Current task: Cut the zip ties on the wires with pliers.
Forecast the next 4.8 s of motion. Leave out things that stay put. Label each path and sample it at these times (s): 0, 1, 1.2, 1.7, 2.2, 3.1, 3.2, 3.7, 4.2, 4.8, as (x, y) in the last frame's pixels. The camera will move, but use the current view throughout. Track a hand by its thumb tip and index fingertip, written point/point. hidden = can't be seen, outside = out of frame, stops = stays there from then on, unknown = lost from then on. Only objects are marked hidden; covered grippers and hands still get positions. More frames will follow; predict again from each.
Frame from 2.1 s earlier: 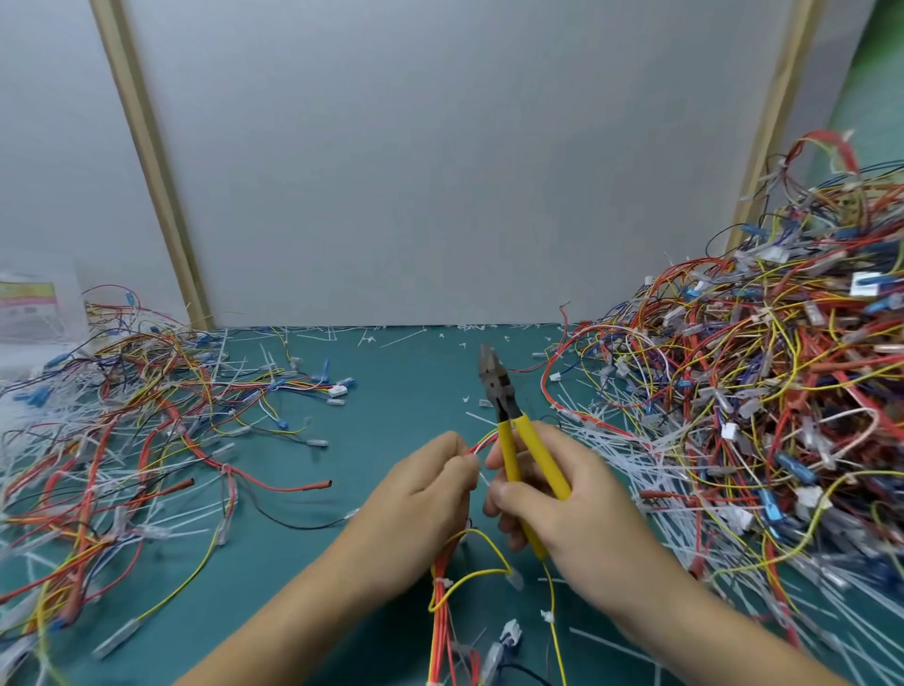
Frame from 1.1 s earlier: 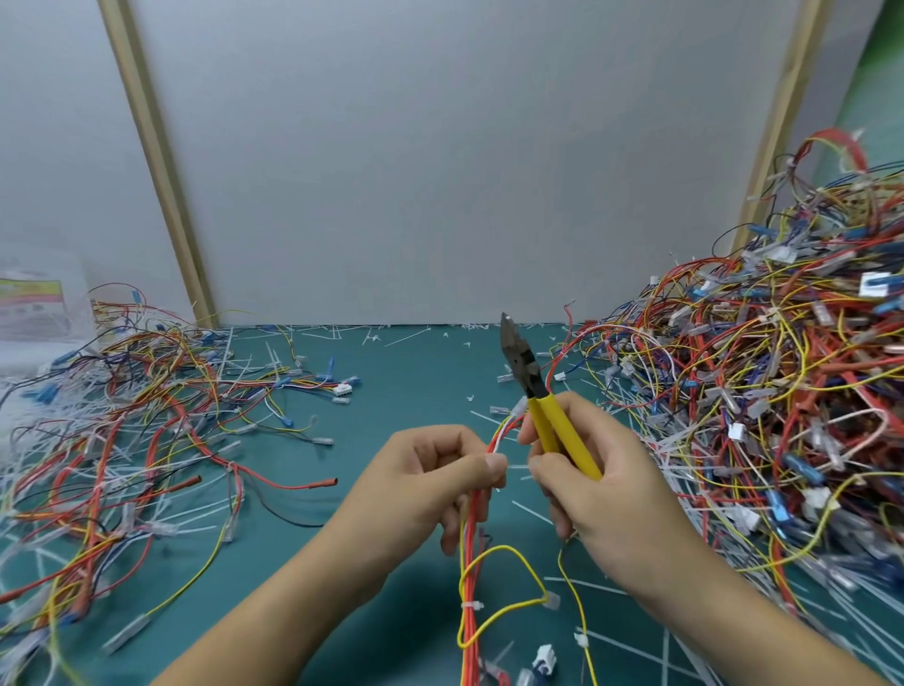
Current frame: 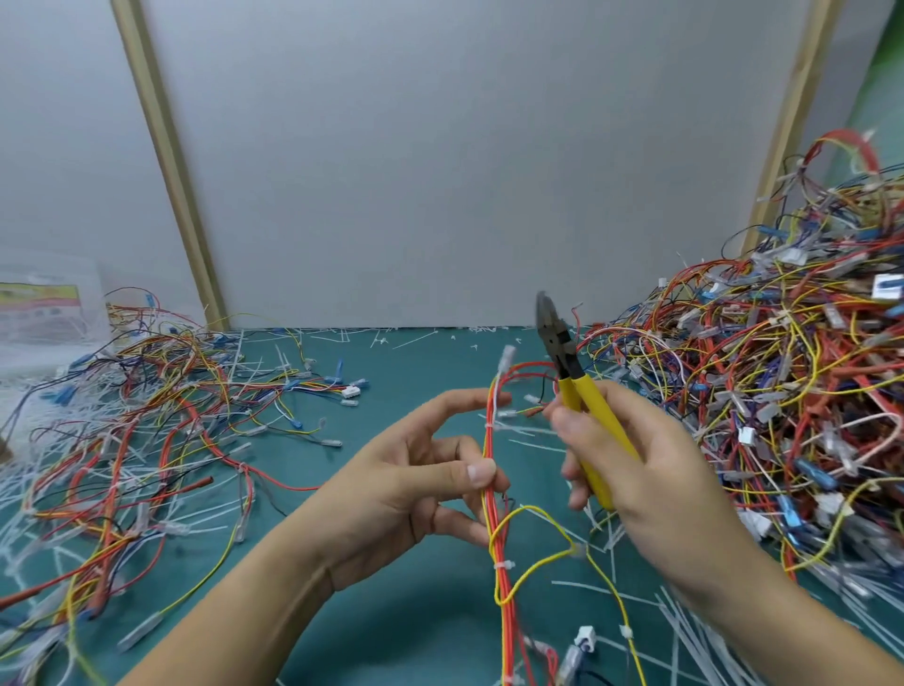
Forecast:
yellow-handled cutting pliers: (576, 385) (525, 437) (526, 437) (525, 443) (606, 382) (542, 422) (533, 429) (578, 401) (572, 410) (564, 417)
red and yellow wire harness: (499, 537) (487, 501) (489, 502) (489, 504) (506, 525) (549, 537) (544, 538) (516, 542) (517, 543) (509, 534)
left hand: (497, 476)/(513, 401) (467, 431)/(457, 347) (468, 431)/(458, 348) (469, 434)/(461, 348) (486, 454)/(477, 384) (478, 426)/(495, 431) (475, 421)/(486, 422) (487, 443)/(485, 437) (507, 475)/(523, 455) (504, 471)/(513, 450)
right hand: (547, 413)/(546, 425) (533, 441)/(521, 466) (533, 442)/(527, 468) (531, 443)/(538, 491) (584, 405)/(553, 419) (508, 478)/(496, 449) (498, 487)/(489, 465) (540, 441)/(532, 435) (533, 456)/(532, 444) (522, 469)/(523, 451)

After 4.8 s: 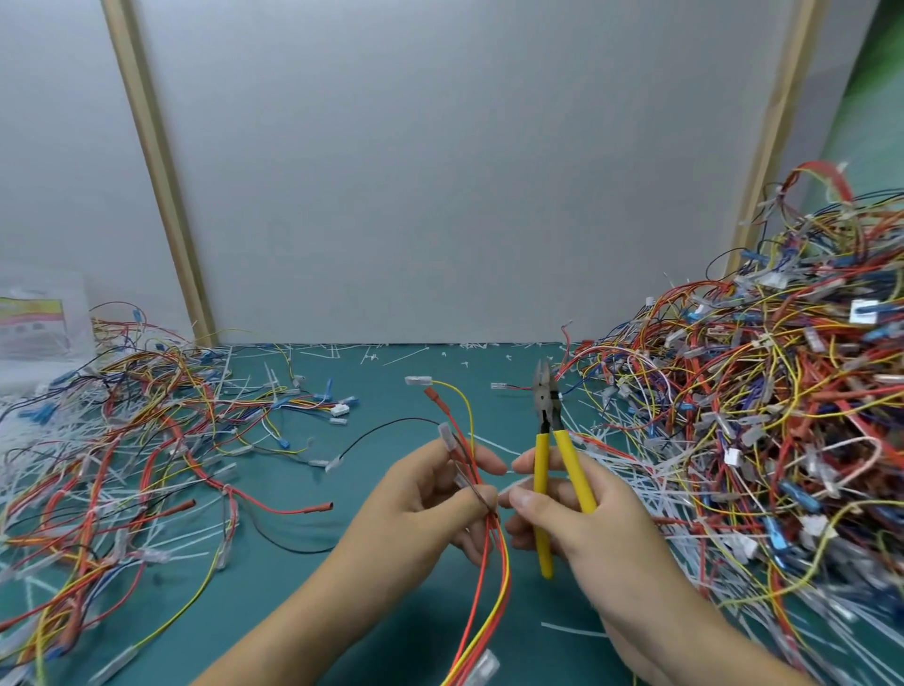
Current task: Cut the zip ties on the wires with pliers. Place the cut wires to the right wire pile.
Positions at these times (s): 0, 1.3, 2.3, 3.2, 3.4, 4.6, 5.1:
yellow-handled cutting pliers: (552, 438) (573, 415) (505, 470) (512, 467) (511, 467) (557, 533) (557, 533)
red and yellow wire harness: (497, 559) (511, 567) (415, 532) (432, 540) (431, 540) (474, 516) (532, 411)
left hand: (492, 494)/(501, 472) (508, 510)/(523, 464) (431, 428)/(412, 368) (453, 443)/(440, 373) (453, 444)/(444, 375) (465, 335)/(470, 292) (571, 608)/(599, 539)
right hand: (510, 492)/(512, 473) (523, 472)/(530, 447) (515, 475)/(498, 496) (520, 473)/(515, 499) (518, 470)/(520, 505) (471, 386)/(460, 417) outside

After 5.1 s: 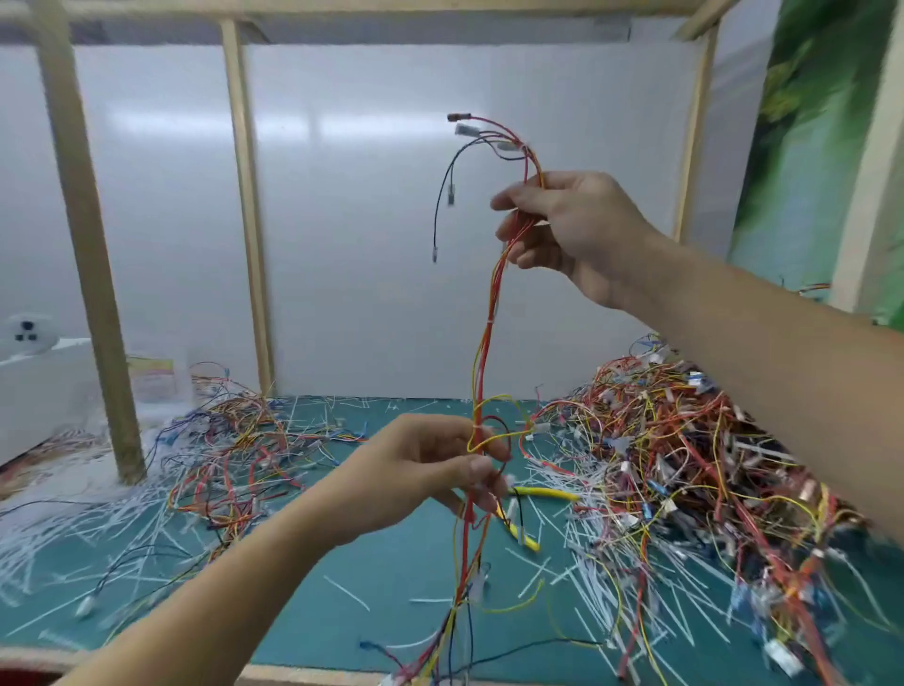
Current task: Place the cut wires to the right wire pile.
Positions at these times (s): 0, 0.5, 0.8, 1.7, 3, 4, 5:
red and yellow wire harness: (477, 403) (476, 465) (459, 451) (503, 423) (448, 356) (435, 344) (475, 411)
left hand: (486, 459)/(503, 452) (493, 518)/(486, 492) (707, 542)/(694, 511) (483, 514)/(492, 533) (437, 282)/(443, 289) (426, 297)/(432, 291) (489, 393)/(487, 349)
right hand: (511, 194)/(496, 212) (509, 261)/(495, 280) (488, 277)/(474, 289) (504, 190)/(486, 208) (506, 282)/(481, 323) (535, 313)/(496, 375) (502, 330)/(484, 367)

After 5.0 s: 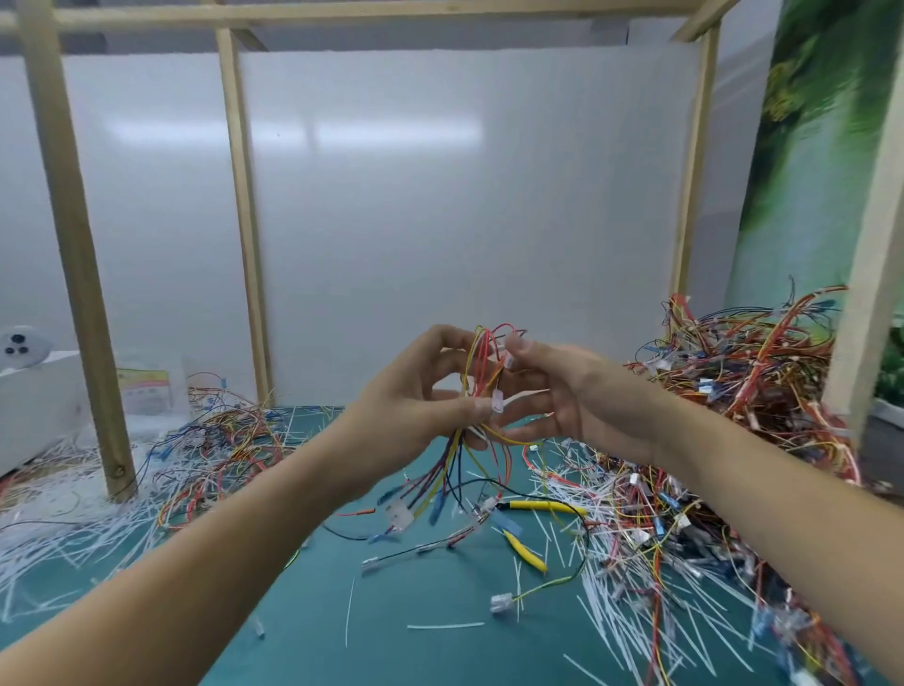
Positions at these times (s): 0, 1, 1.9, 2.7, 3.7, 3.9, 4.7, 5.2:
red and yellow wire harness: (477, 424) (487, 299) (493, 261) hidden hidden hidden hidden hidden
red and yellow wire harness with blue connectors: hidden hidden hidden hidden hidden (417, 494) (445, 525) (443, 469)
small tangle of multicolored wires: (226, 460) (226, 460) (226, 460) (226, 460) (253, 467) (306, 486) (326, 481) (331, 456)
left hand: (492, 405)/(489, 358) (401, 353)/(377, 329) (447, 289)/(462, 287) (413, 428)/(427, 431) (365, 442)/(370, 441) (458, 529)/(475, 511) (362, 445)/(358, 456) (445, 487)/(450, 466)
right hand: (505, 338)/(486, 377) (517, 246)/(489, 256) (544, 257)/(531, 295) (686, 289)/(719, 274) (414, 464)/(406, 490) (417, 463)/(407, 499) (442, 518)/(438, 521) (409, 437)/(413, 447)

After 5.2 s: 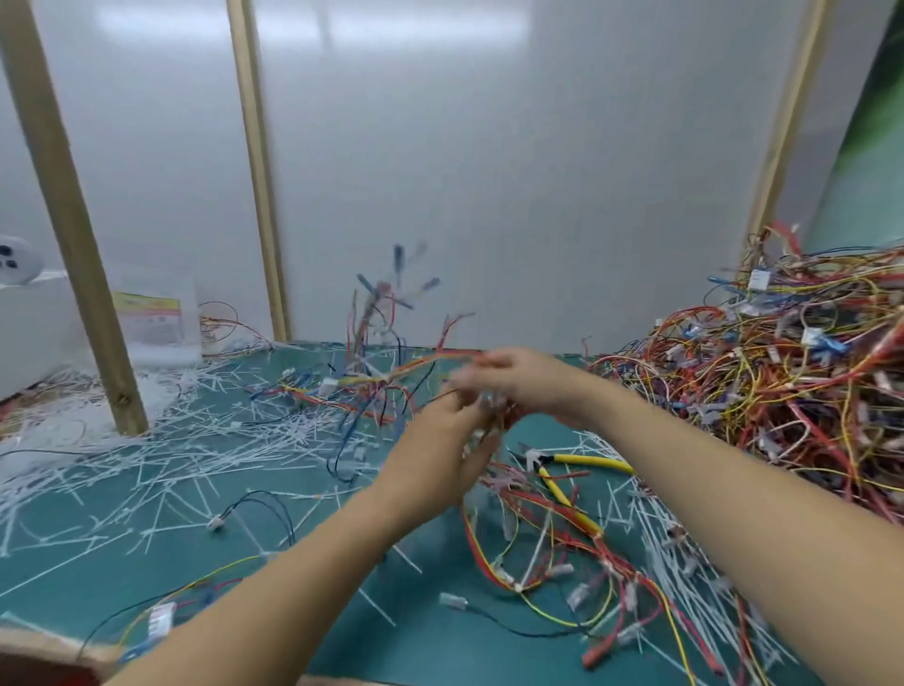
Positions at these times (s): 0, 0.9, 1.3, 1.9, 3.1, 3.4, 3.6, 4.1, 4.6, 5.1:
red and yellow wire harness with blue connectors: (487, 417) (557, 278) (586, 289) (541, 377) (503, 346) (497, 388) (493, 415) (493, 271) (498, 340) (512, 361)
small tangle of multicolored wires: (360, 396) (318, 419) (303, 412) (303, 412) (327, 413) (329, 412) (315, 410) (322, 405) (324, 406) (311, 416)
left hand: (489, 437)/(494, 414) (332, 397)/(317, 393) (467, 440)/(451, 440) (491, 463)/(485, 473) (394, 480)/(390, 421) (392, 453)/(378, 409) (450, 449)/(436, 391) (376, 419)/(363, 404) (347, 301)/(363, 321) (438, 444)/(421, 370)
right hand: (450, 378)/(452, 390) (598, 157)/(583, 184) (621, 173)/(605, 192) (534, 289)/(515, 311) (564, 281)/(562, 302) (549, 318)/(548, 337) (496, 364)/(500, 380) (538, 160)/(531, 187) (554, 269)/(571, 300) (545, 289)/(565, 315)

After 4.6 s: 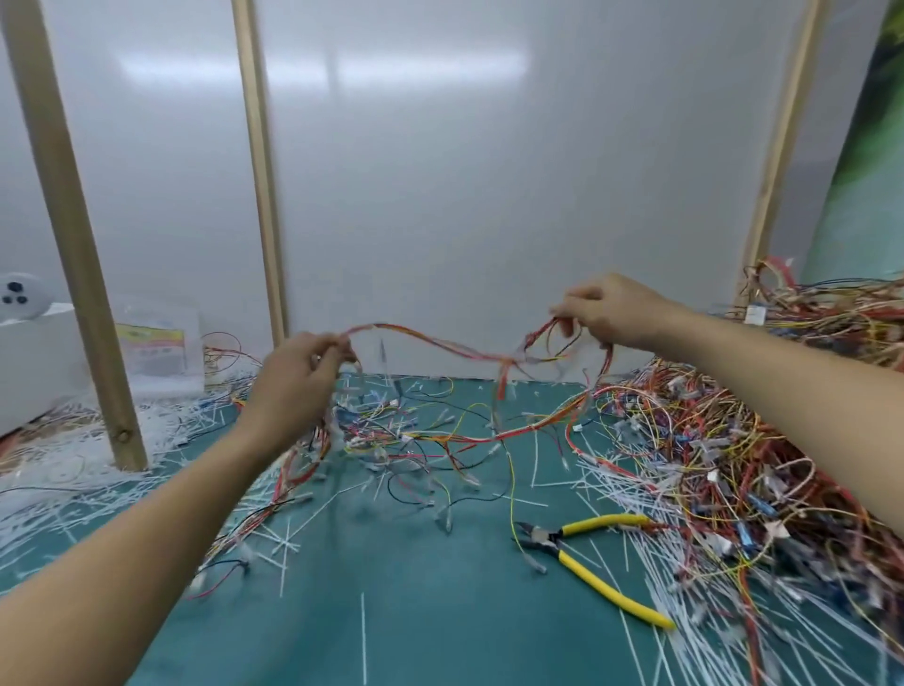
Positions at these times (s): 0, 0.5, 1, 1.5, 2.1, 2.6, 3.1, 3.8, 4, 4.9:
red and yellow wire harness with blue connectors: (494, 375) (508, 397) (495, 464) (490, 450) (480, 454) (510, 396) (463, 416) (513, 486) (510, 400) (498, 390)
small tangle of multicolored wires: (318, 446) (304, 456) (304, 456) (304, 456) (304, 456) (310, 468) (323, 455) (289, 465) (289, 465) (296, 456)
left hand: (344, 337)/(359, 356) (433, 483)/(418, 405) (464, 446)/(474, 452) (457, 417)/(475, 420) (436, 425)/(465, 425) (352, 471)/(364, 453) (353, 341)/(384, 392) (489, 562)/(484, 537) (448, 489)/(443, 517) (332, 434)/(346, 438)
right hand: (549, 304)/(567, 334) (540, 324)/(560, 351) (514, 443)/(528, 465) (491, 434)/(491, 434) (498, 455)/(495, 436) (521, 330)/(527, 362) (470, 439)/(463, 452) (501, 460)/(512, 474) (549, 339)/(555, 351) (566, 318)/(551, 323)

